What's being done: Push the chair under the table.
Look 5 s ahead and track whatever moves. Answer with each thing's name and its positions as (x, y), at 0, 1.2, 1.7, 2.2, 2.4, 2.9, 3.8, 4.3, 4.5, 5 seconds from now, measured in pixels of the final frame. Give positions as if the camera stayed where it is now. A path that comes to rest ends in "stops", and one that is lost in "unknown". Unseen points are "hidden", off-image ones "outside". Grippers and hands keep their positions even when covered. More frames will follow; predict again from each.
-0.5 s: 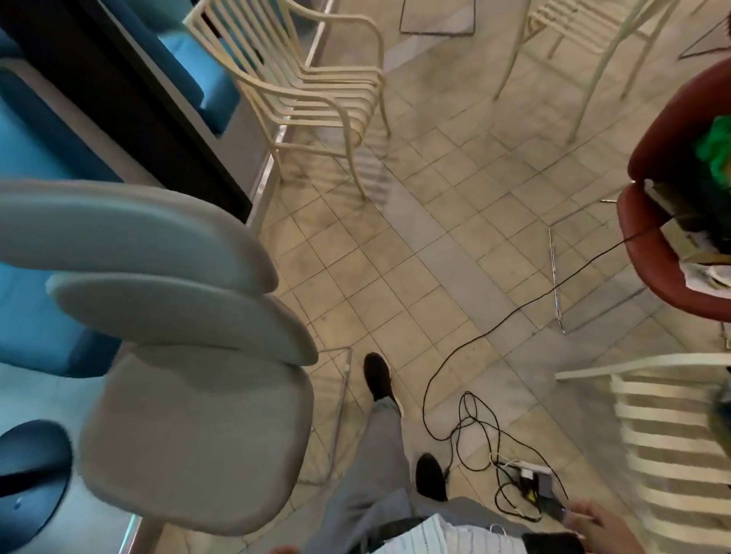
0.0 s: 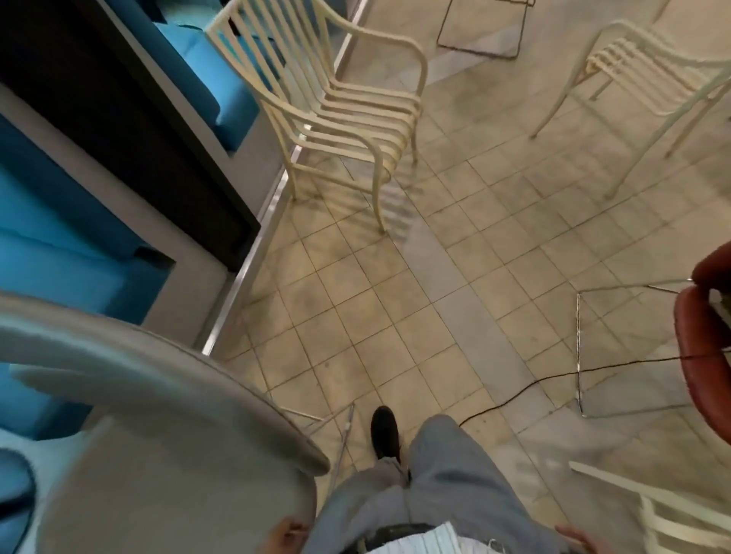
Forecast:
gray padded chair: (154, 423) (154, 423) (154, 423) (154, 423) (154, 423) (146, 418) (101, 553) outside outside outside

